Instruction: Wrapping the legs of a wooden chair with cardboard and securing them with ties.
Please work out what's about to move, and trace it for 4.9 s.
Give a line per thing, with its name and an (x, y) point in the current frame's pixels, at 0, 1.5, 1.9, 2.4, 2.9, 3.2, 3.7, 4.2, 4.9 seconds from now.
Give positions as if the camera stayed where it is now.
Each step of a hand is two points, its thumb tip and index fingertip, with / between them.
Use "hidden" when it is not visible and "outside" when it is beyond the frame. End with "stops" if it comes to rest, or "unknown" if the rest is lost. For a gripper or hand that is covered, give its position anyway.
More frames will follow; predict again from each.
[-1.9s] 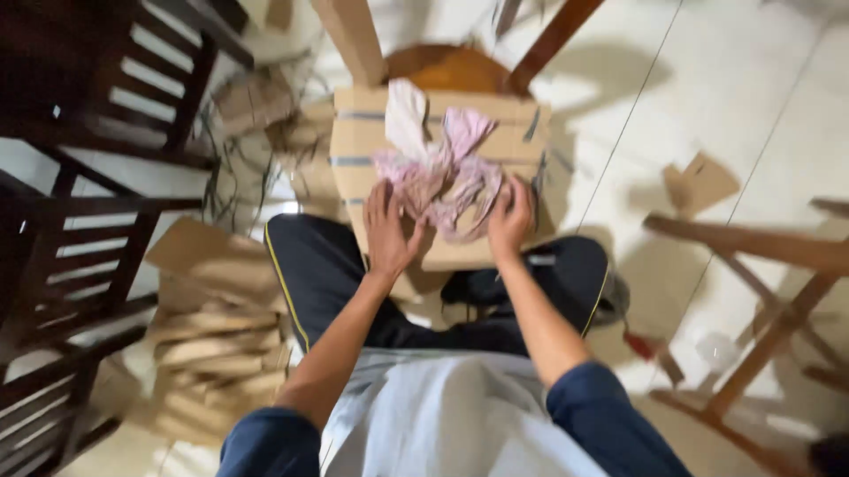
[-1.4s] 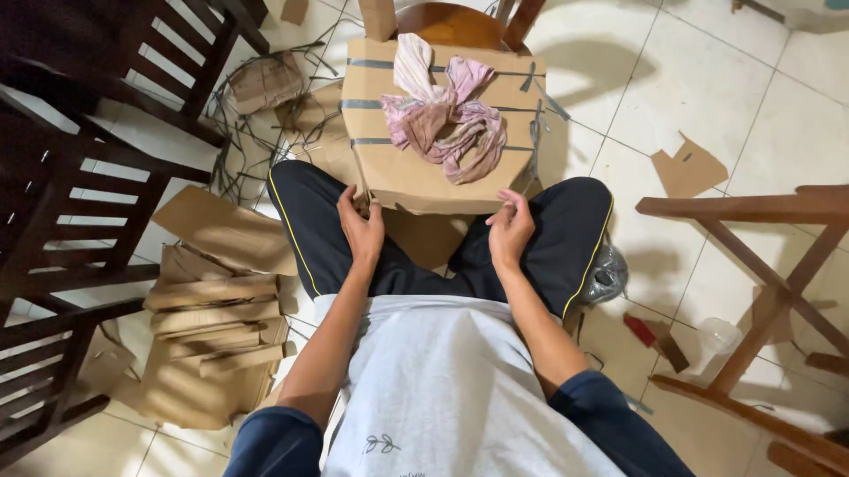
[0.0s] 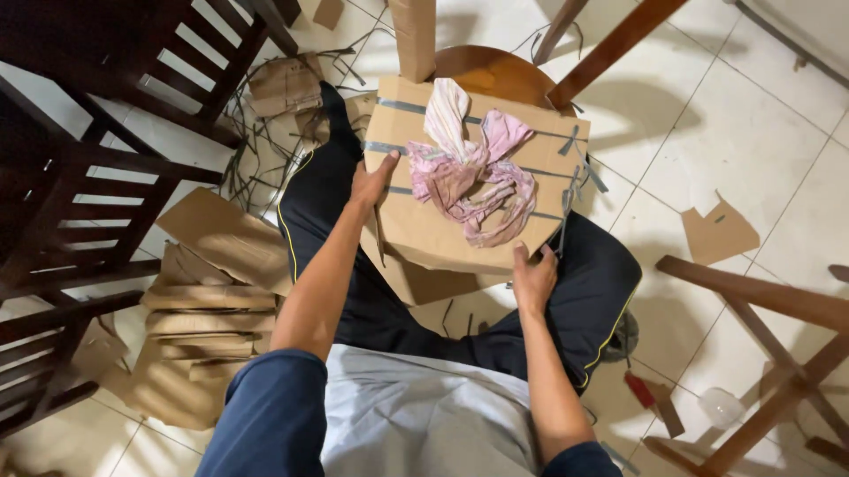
carved wooden chair with cardboard-covered seat: (488, 106) outside stops
brown cardboard sleeve: (414, 37) outside outside outside outside outside stops
grey plastic tie: hidden hidden outside outside (350, 8) (381, 6) (381, 14) (384, 19) (391, 8)
left hand: (403, 152)/(381, 159) (406, 11)/(389, 0) (379, 34)/(381, 10) outside outside outside outside (379, 14)/outside (403, 14)/(399, 8)
right hand: (518, 245)/(541, 245) (380, 10)/outside (374, 10)/outside (373, 7)/outside (387, 15)/outside (416, 9)/(416, 4) (406, 13)/outside outside (406, 19)/outside

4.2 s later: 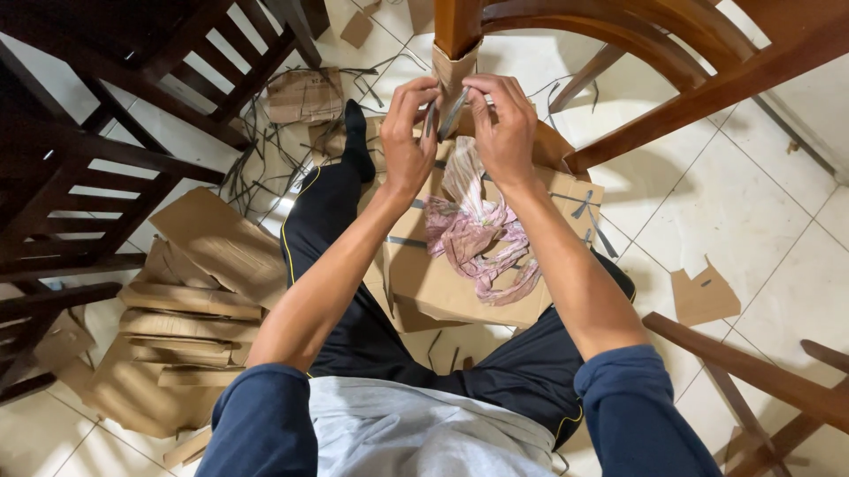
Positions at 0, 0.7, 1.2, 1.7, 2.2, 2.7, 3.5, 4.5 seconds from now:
grey plastic tie: (444, 114) (453, 103) (454, 107) (454, 120) (456, 119) (460, 101) (474, 93) (465, 104)
left hand: (440, 108)/(439, 95) (468, 115)/(465, 109) (431, 100)/(443, 80) (446, 89)/(433, 115) (461, 110)/(460, 112) (433, 93)/(432, 101) (417, 72)/(425, 81) (453, 94)/(449, 94)
right hand: (464, 92)/(464, 82) (462, 110)/(445, 84) (452, 107)/(445, 107) (459, 115)/(453, 108) (458, 119)/(456, 123) (492, 97)/(488, 102) (543, 64)/(526, 77) (472, 107)/(478, 112)

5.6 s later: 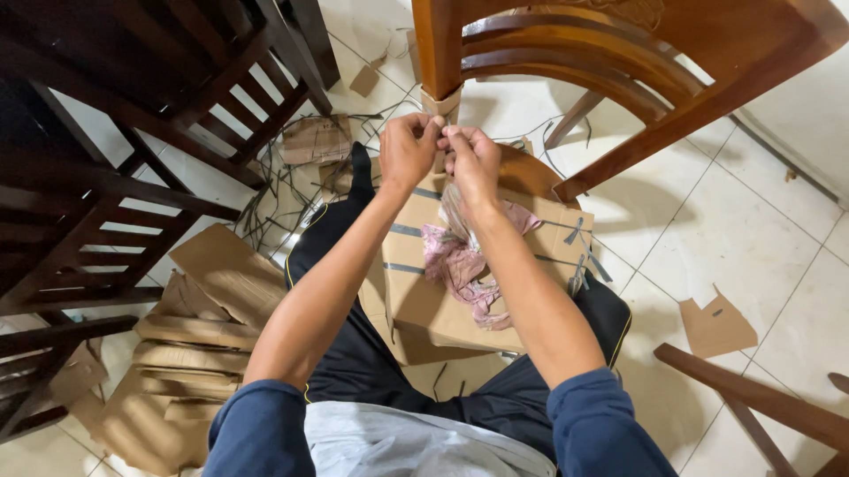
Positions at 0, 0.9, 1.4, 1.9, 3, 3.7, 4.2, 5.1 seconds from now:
grey plastic tie: (443, 130) (445, 124) (437, 124) (442, 119) (429, 107) (427, 101) (425, 98) (400, 107)
left hand: (440, 122)/(439, 135) (439, 112)/(437, 114) (440, 109)/(438, 110) (447, 117)/(442, 115) (433, 112)/(434, 111) (422, 113)/(418, 107) (403, 105)/(402, 105) (337, 246)/(328, 229)
right hand: (452, 130)/(445, 132) (439, 125)/(438, 110) (430, 123)/(431, 110) (449, 116)/(449, 113) (435, 119)/(433, 110) (431, 100)/(428, 113) (442, 95)/(438, 102) (404, 210)/(399, 190)

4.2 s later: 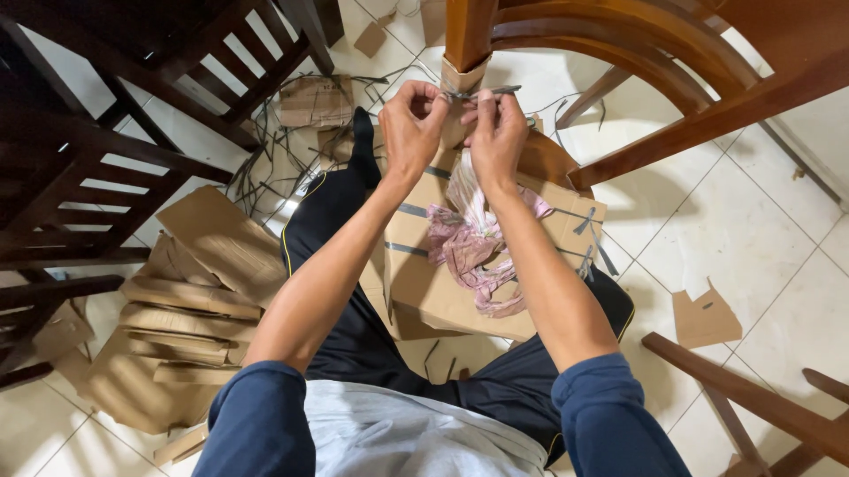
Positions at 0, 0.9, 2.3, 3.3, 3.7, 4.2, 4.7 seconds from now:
grey plastic tie: (464, 95) (346, 98) stops
grey plastic tie: hidden hidden (306, 120) (257, 124) (418, 318) (444, 282) (439, 265)
left hand: (441, 99)/(439, 100) (353, 233)/(346, 215) (297, 128)/(300, 122) (269, 163)/(265, 128) (416, 336)/(426, 314) (445, 291)/(448, 278) (431, 277)/(436, 274)
right hand: (481, 95)/(475, 101) (422, 204)/(420, 184) (315, 167)/(318, 162) (333, 189)/(340, 165) (423, 308)/(413, 302) (451, 264)/(441, 267) (457, 245)/(449, 258)

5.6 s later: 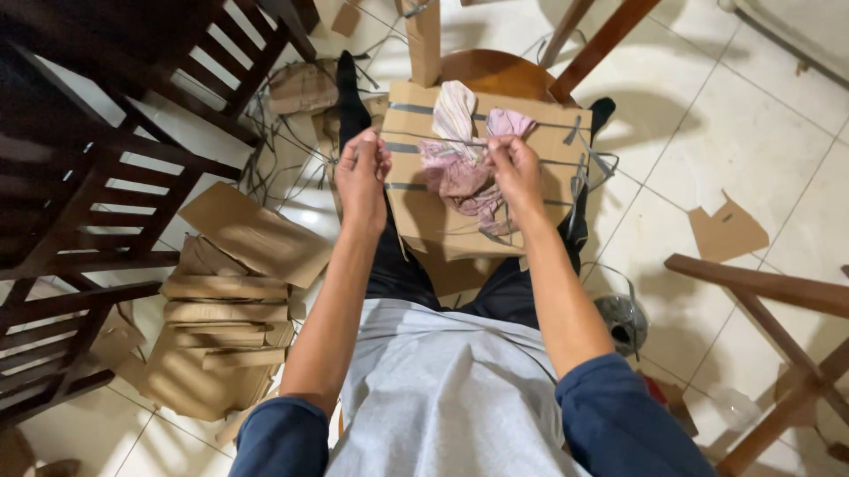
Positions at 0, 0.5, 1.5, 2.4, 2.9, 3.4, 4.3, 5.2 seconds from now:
brown cardboard sleeve: (423, 40) (423, 40) (423, 40) outside (375, 28) stops
grey plastic tie: (435, 139) (435, 135) (480, 52) (397, 56) (403, 58) (386, 102) (386, 97) (392, 92)
left hand: (372, 136)/(373, 131) (303, 114)/(303, 108) (402, 103)/(371, 74) (380, 51)/(376, 53) (380, 53)/(380, 40) (390, 104)/(388, 93) (384, 91)/(391, 87) (378, 88)/(383, 93)
right hand: (493, 143)/(487, 142) (575, 156)/(573, 151) (480, 67)/(485, 56) (407, 70)/(406, 40) (421, 58)/(428, 40) (405, 89)/(389, 89) (387, 104)/(389, 119) (396, 83)/(400, 85)

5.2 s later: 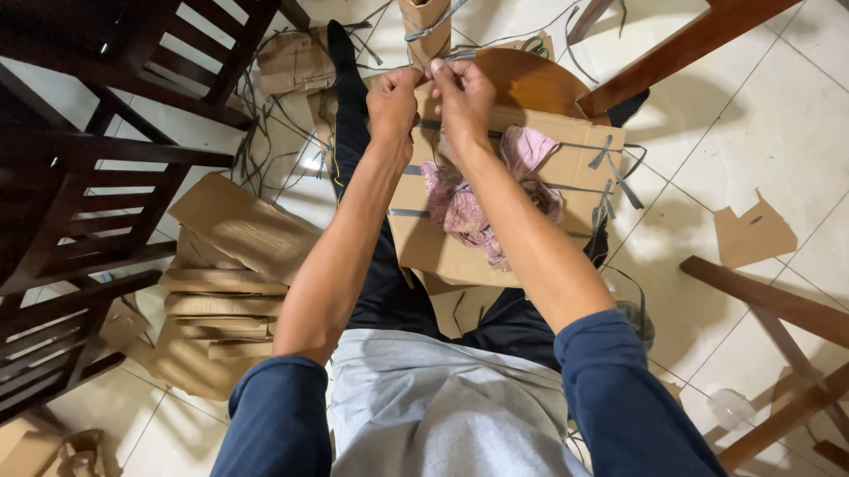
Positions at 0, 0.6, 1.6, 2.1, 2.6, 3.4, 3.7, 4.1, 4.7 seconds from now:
grey plastic tie: (427, 77) (427, 65) (445, 55) (434, 63) (437, 66) (434, 84) (444, 80) (431, 77) (424, 92)
left hand: (412, 71)/(417, 77) (420, 74)/(424, 68) (412, 56)/(410, 59) (417, 65)/(411, 65) (431, 72)/(420, 72) (422, 74)/(425, 70) (431, 81)/(424, 74) (428, 80)/(425, 73) (422, 78)/(423, 75)
right hand: (433, 67)/(437, 70) (428, 73)/(425, 77) (492, 36)/(497, 26) (452, 69)/(463, 57) (456, 61)/(459, 60) (436, 90)/(433, 97) (437, 100)/(436, 93) (438, 77)/(441, 70) (435, 81)/(430, 69)

